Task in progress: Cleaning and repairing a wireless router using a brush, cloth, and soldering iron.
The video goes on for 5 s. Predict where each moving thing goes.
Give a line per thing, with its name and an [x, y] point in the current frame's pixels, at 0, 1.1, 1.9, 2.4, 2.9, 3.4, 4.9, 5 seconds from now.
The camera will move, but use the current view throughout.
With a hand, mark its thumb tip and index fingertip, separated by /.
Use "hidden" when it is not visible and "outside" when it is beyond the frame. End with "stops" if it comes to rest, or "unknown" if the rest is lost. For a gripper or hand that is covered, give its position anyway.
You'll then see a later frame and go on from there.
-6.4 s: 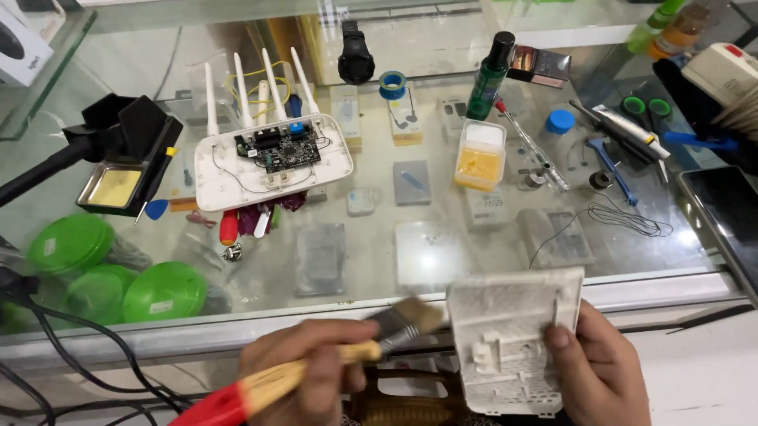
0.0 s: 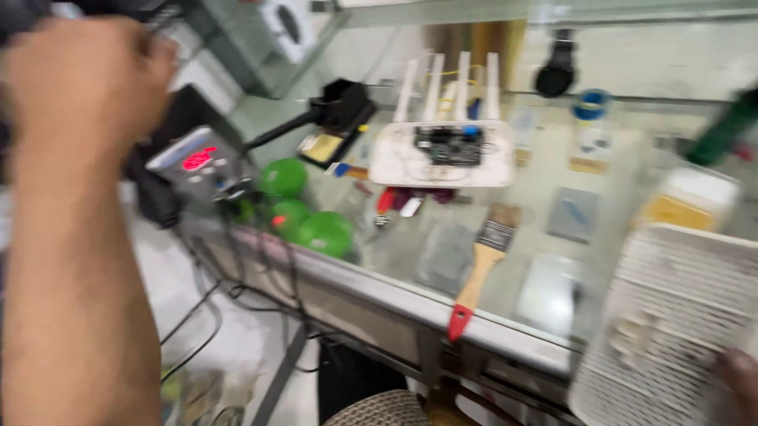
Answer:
white perforated router cover: hidden [608, 149] [582, 132] [600, 134] [614, 158] [580, 107] [542, 283] [542, 283]
wooden paintbrush with red tip: [483, 266] [483, 266] [483, 266] [483, 266] [483, 266] [483, 266] [539, 288] [564, 282]
left hand: [167, 54]/[135, 72] [575, 182]/[602, 197] [528, 177]/[592, 98] [574, 141]/[539, 68] [591, 168]/[600, 124] [562, 119]/[559, 98] [568, 286]/[563, 295] [597, 282]/[590, 297]

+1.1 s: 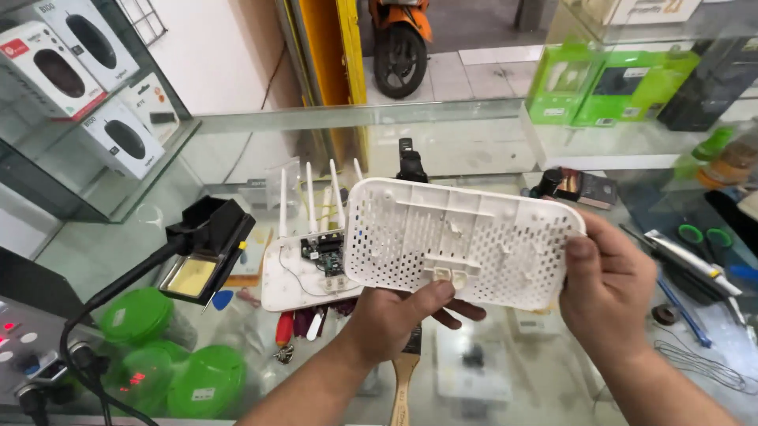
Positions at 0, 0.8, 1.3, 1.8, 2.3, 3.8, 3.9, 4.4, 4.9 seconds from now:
white perforated router cover: [462, 243] [440, 232] [453, 233] [468, 249] [432, 212] [447, 372] stops
wooden paintbrush with red tip: [404, 373] [404, 373] [404, 373] [404, 373] [404, 373] [449, 392] [466, 379] [438, 329] [325, 342]
left hand: [449, 288]/[472, 291] [411, 283]/[442, 220] [441, 262]/[396, 196] [459, 277]/[453, 234] [425, 238]/[417, 214] [472, 389]/[470, 394] [492, 376]/[491, 390] [462, 327]/[457, 350] [344, 338]/[348, 348]
right hand: [574, 234]/[558, 214] [535, 252]/[497, 212] [498, 275]/[497, 249] [494, 262]/[484, 244] [493, 258]/[484, 247] outside/[553, 309] outside/[562, 307] outside/[556, 305] outside/[543, 306]

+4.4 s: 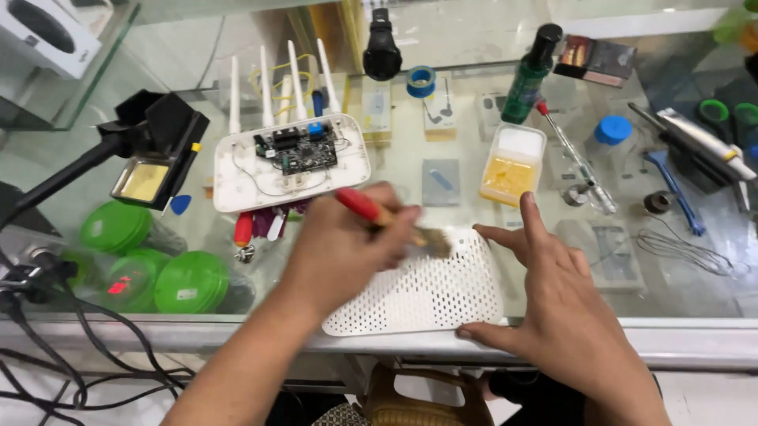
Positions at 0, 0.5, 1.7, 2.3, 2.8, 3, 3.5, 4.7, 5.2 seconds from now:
wooden paintbrush with red tip: [394, 222] [273, 242] [217, 283] [216, 288] [264, 281] [300, 276] [299, 274] [241, 280] [231, 265]
green bottle with black cap: [529, 76] [529, 76] [616, 296] [596, 289] [542, 236] [479, 227] [433, 223] [446, 93] [441, 93]
left hand: [417, 218]/[413, 243] [293, 235]/[298, 246] [219, 265]/[244, 273] [221, 269]/[247, 277] [309, 304]/[306, 280] [338, 312]/[335, 275] [337, 309]/[333, 270] [268, 294]/[281, 251] [242, 270]/[246, 258]
right hand: [462, 335]/[531, 192] [457, 331]/[516, 195] [629, 256]/[606, 272] [618, 245]/[588, 267] [496, 260]/[520, 212] [453, 250]/[445, 213] [424, 236]/[404, 217] [441, 88]/[443, 28] [438, 119]/outside

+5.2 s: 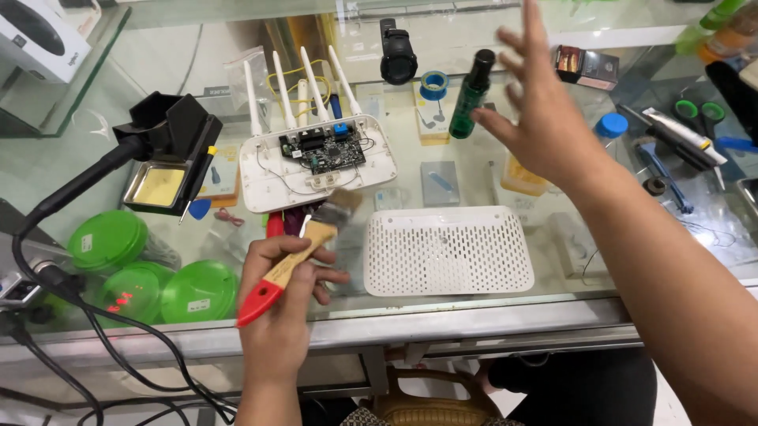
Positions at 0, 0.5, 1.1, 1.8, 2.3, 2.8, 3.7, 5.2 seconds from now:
wooden paintbrush with red tip: [301, 254] [447, 238] [439, 225] [420, 266] [501, 217] [490, 247] [388, 241] [411, 179]
left hand: [306, 261]/[304, 250] [454, 251]/[458, 218] [446, 225]/[451, 217] [421, 251]/[434, 249] [524, 243]/[529, 252] [504, 245]/[505, 262] [414, 260]/[421, 267] [432, 176]/[405, 223]
right hand: [478, 114]/[535, 0] [489, 304]/[522, 192] [492, 302]/[550, 180] [490, 306]/[552, 179] [487, 309]/[561, 176] [488, 311]/[554, 179] [490, 305]/[541, 178] [486, 303]/[533, 181]

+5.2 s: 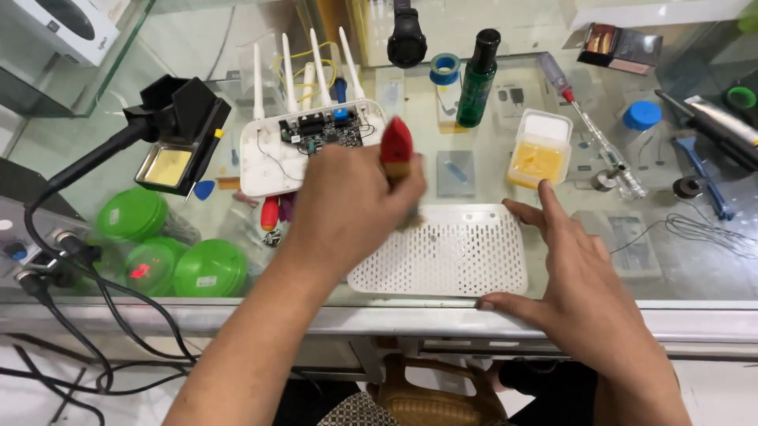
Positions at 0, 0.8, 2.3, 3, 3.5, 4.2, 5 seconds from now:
white perforated router cover: [438, 250] [439, 241] [456, 234] [450, 238] stops
wooden paintbrush with red tip: [399, 172] [413, 335] [362, 264] [391, 211] [345, 217] [308, 217] [406, 228]
left hand: [422, 169]/[391, 218] [410, 335]/[402, 301] [359, 253]/[370, 264] [411, 213]/[426, 212] [346, 210]/[365, 219] [312, 190]/[338, 220] [423, 228]/[426, 255]
right hand: [482, 307]/[544, 179] [465, 306]/[473, 189] [477, 291]/[481, 197] [465, 308]/[477, 205] [465, 307]/[475, 208] [467, 303]/[476, 206] [466, 309]/[504, 176]

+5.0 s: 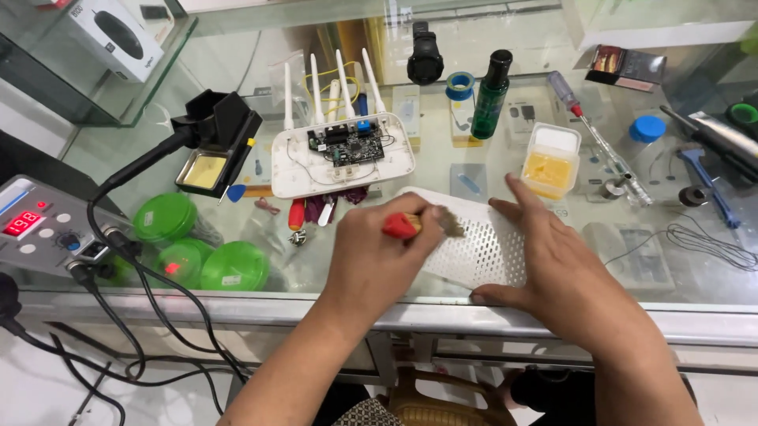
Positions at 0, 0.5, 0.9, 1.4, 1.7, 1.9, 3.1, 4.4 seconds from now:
wooden paintbrush with red tip: [420, 225] [432, 222] [422, 221] [527, 259] [575, 255] [548, 216] [352, 277] [352, 277]
purple cloth rag: [333, 204] [333, 204] [333, 204] [333, 204] [333, 204] [333, 204] [333, 204] [317, 150]
left hand: [436, 222]/[439, 247] [450, 207]/[434, 248] [436, 207]/[422, 245] [547, 247]/[536, 261] [593, 262]/[552, 267] [571, 238]/[527, 263] [357, 389]/[357, 259] [261, 60]/[267, 64]
right hand: [475, 305]/[510, 181] [474, 304]/[521, 176] [510, 317]/[573, 185] [509, 316]/[582, 185] [510, 315]/[580, 191] [504, 317]/[579, 186] [530, 294]/[566, 190] [543, 278]/[564, 197]

